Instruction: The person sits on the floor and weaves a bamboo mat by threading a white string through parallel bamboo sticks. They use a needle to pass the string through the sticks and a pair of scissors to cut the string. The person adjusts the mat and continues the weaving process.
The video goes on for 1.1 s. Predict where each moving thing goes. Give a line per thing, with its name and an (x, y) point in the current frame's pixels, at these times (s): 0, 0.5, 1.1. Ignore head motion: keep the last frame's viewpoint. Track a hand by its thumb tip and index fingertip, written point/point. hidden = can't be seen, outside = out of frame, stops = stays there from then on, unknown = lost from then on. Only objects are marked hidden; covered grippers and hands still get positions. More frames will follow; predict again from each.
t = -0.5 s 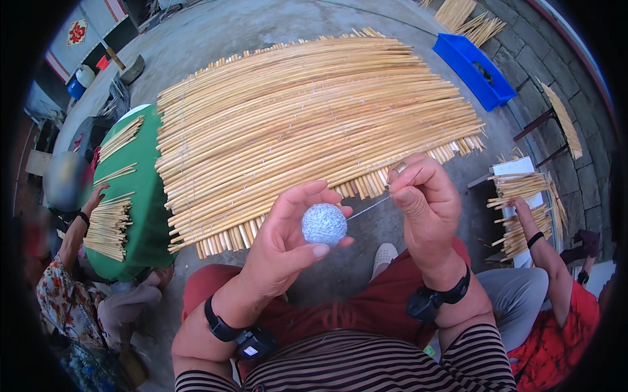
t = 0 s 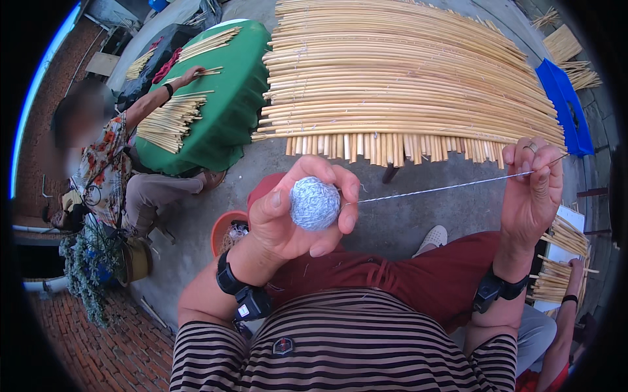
ball of blue-white string: (315, 204) (244, 246) (240, 242)
left hand: (271, 192)/(327, 169) (235, 239)/(242, 233) (228, 237)/(240, 236)
right hand: (546, 171)/(534, 163) (331, 265)/(342, 258) (313, 277)/(321, 271)

